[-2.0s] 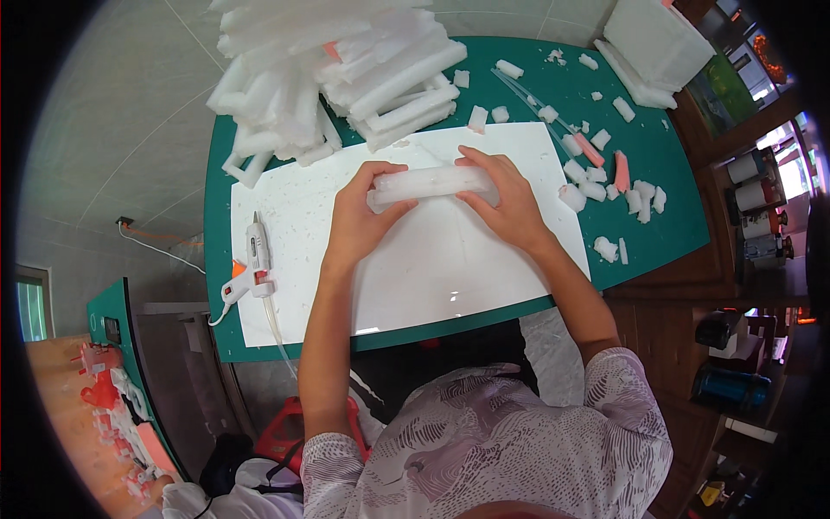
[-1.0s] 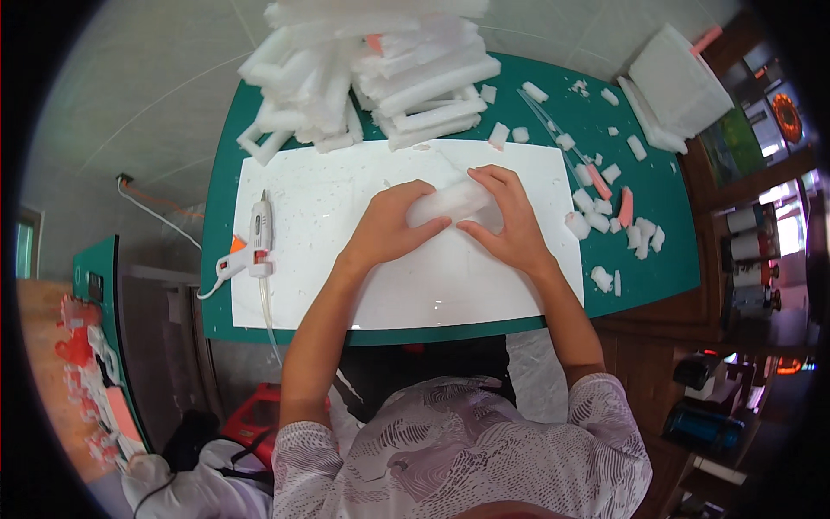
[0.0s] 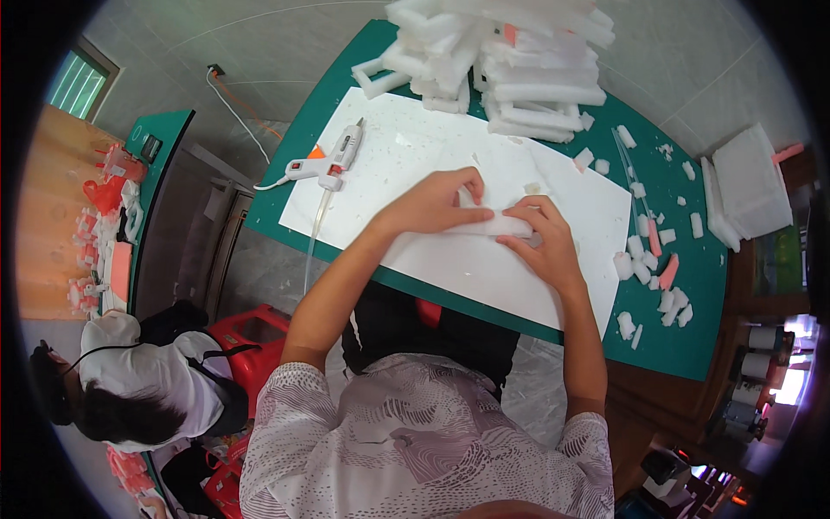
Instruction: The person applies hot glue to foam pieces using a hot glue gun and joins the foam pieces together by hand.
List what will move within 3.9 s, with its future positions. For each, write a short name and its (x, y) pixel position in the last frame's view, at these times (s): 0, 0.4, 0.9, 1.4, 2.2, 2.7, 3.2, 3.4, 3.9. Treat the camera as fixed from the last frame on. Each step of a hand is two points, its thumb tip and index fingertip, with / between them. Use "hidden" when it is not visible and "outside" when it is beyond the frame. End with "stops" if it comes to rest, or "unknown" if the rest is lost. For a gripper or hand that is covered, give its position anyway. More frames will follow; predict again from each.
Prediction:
white hot glue gun: (336, 160) (336, 160) (336, 160) (336, 160) (335, 162) (342, 183) (414, 236) stops
short white foam piece: hidden (445, 239) (435, 234) (446, 237) (444, 265) stops
left hand: (484, 215)/(477, 198) (451, 202)/(444, 191) (432, 250)/(435, 224) (440, 248)/(450, 221) (292, 181)/(313, 148) (331, 202)/(337, 174) (394, 258)/(399, 235) (397, 259)/(400, 238) (399, 254)/(385, 241)
right hand: (502, 239)/(508, 213) (489, 237)/(496, 214) (495, 236)/(500, 211) (494, 238)/(496, 213) (506, 221)/(508, 200) (505, 223)/(510, 198) (500, 232)/(500, 206) stops

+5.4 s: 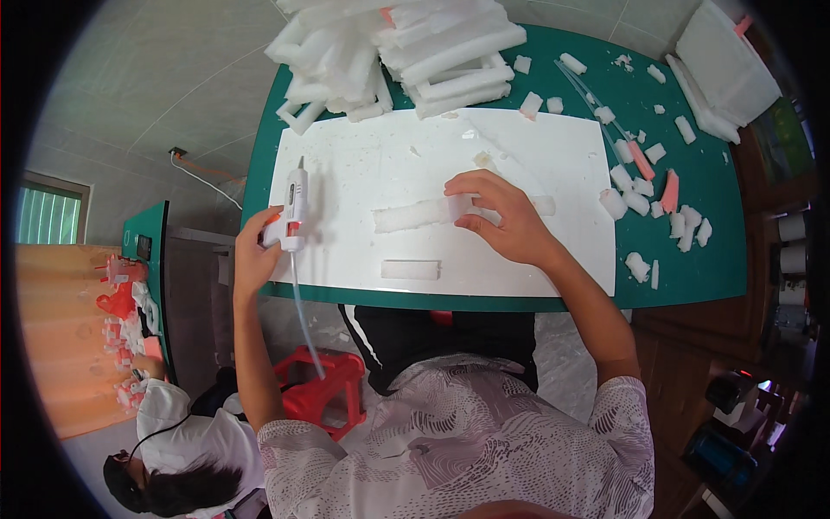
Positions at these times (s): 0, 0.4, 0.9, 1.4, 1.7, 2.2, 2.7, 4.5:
short white foam piece: (411, 269) (411, 269) (403, 243) (412, 235) (414, 235) (419, 233) (421, 232) (427, 228)
short white foam piece: (463, 206) (468, 202) (458, 217) (458, 222) (460, 223) (463, 224) (464, 224) hidden
left hand: (284, 236)/(280, 207) (325, 254)/(323, 223) (396, 258)/(396, 233) (405, 251)/(405, 227) (409, 251)/(411, 224) (413, 246)/(417, 221) stops
right hand: (461, 219)/(449, 192) (463, 216)/(454, 188) (459, 229)/(450, 202) (457, 234)/(448, 209) unknown

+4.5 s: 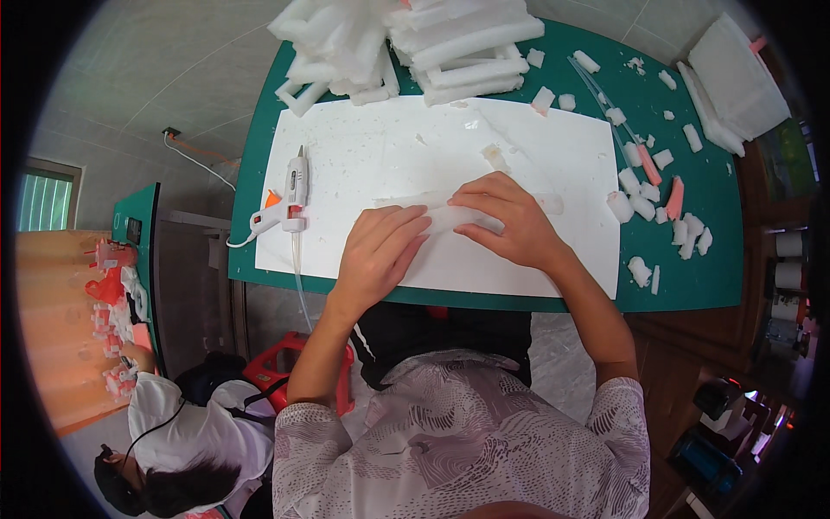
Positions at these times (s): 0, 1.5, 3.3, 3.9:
short white foam piece: (431, 222) (432, 222) (437, 261) hidden
left hand: (418, 236)/(422, 217) (420, 236)/(423, 220) (432, 272)/(430, 240) unknown

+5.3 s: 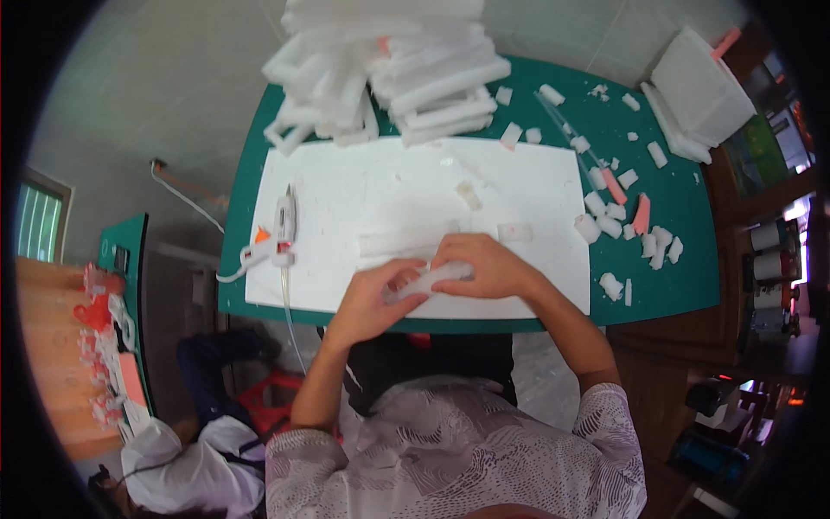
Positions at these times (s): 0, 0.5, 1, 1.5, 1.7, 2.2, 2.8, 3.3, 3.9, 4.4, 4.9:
short white foam piece: (410, 288) (408, 289) (407, 289) (407, 288) (410, 290) (404, 302) (408, 296) (413, 291) (416, 289) (416, 288) (394, 303)
short white foam piece: (450, 272) (451, 271) (450, 271) (450, 271) (453, 270) (445, 258) (451, 252) (453, 251) (457, 256) (456, 261) (434, 268)
left hand: (421, 296)/(418, 262) (423, 295)/(421, 260) (424, 294)/(420, 262) (425, 293)/(420, 263) (426, 295)/(421, 266) (410, 287)/(415, 263) (412, 283)/(421, 263) (418, 286)/(424, 277) (419, 288)/(424, 280) (419, 290)/(422, 285) (396, 294)/(405, 291)
right hand: (438, 285)/(439, 269) (441, 286)/(437, 266) (441, 286)/(436, 266) (440, 285)/(435, 266) (444, 285)/(438, 265) (468, 245)/(445, 227) (443, 271)/(430, 232) (443, 272)/(432, 227) (444, 277)/(430, 232) (442, 280)/(426, 239) (442, 271)/(426, 223)

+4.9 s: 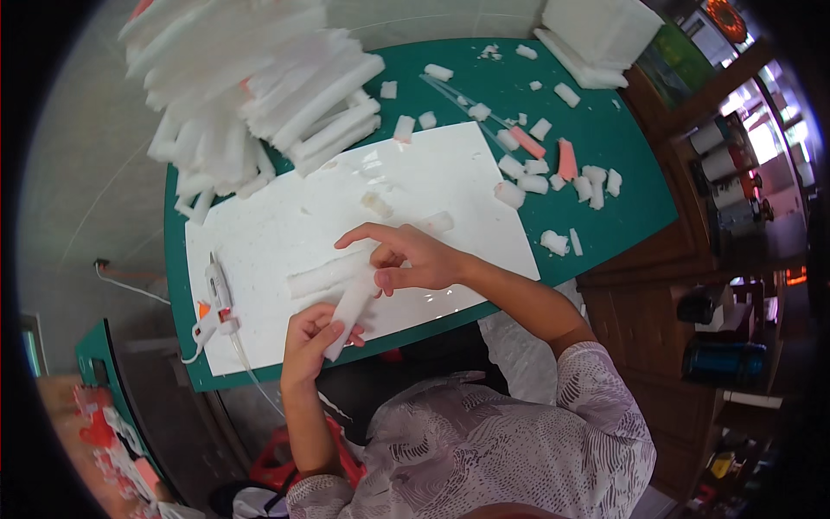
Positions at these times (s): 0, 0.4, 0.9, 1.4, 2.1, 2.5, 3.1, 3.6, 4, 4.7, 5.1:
short white foam piece: (341, 331) (322, 333) (297, 339) (313, 324) (318, 319) (318, 331) (326, 341) (327, 339) (334, 340) (347, 344) (349, 342)
short white foam piece: (361, 288) (338, 287) (298, 291) (328, 287) (348, 287) (370, 311) (375, 323) (376, 322) (381, 325) (390, 329) (392, 326)
left hand: (339, 322)/(348, 316) (319, 321)/(329, 312) (285, 328)/(298, 310) (304, 316)/(310, 298) (322, 320)/(322, 305) (319, 339)/(315, 321) (326, 356)/(324, 332) (328, 345)/(326, 329) (336, 346)/(330, 331) (341, 353)/(334, 334) (346, 349)/(342, 330)
right hand: (367, 290)/(341, 246) (365, 244)/(344, 232) (450, 198)/(442, 186) (553, 236)/(552, 225) (362, 292)/(340, 275) (381, 319)/(353, 297) (384, 330)/(355, 308) (381, 334)/(360, 309) (381, 336)/(367, 314) (375, 342)/(370, 323) (376, 342)/(374, 321)

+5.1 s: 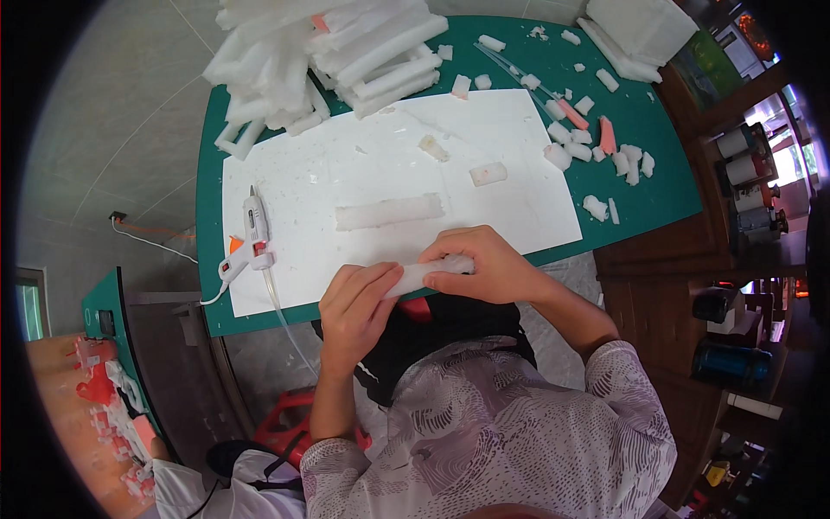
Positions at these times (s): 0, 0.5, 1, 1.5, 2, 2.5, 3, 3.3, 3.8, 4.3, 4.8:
short white foam piece: (445, 267) (451, 262) (452, 264) (451, 263) (448, 269) (444, 268) (451, 265) (451, 266) (447, 268) (457, 274) (460, 260)
left hand: (393, 291)/(396, 266) (402, 292)/(400, 263) (402, 290)/(402, 264) (398, 287)/(400, 271) (392, 289)/(389, 284) (401, 293)/(390, 290) (397, 286)/(394, 280) (398, 285)/(393, 279) (396, 286)/(391, 282) (414, 299)/(405, 284) (418, 291)/(405, 267)
right hand: (428, 282)/(426, 262) (434, 276)/(429, 256) (434, 279)/(433, 257) (434, 279)/(430, 257) (429, 284)/(424, 262) (428, 284)/(424, 262) (439, 281)/(430, 258) (436, 278)/(430, 258) (432, 279)/(428, 257) (448, 290)/(441, 266) (452, 285)/(443, 232)

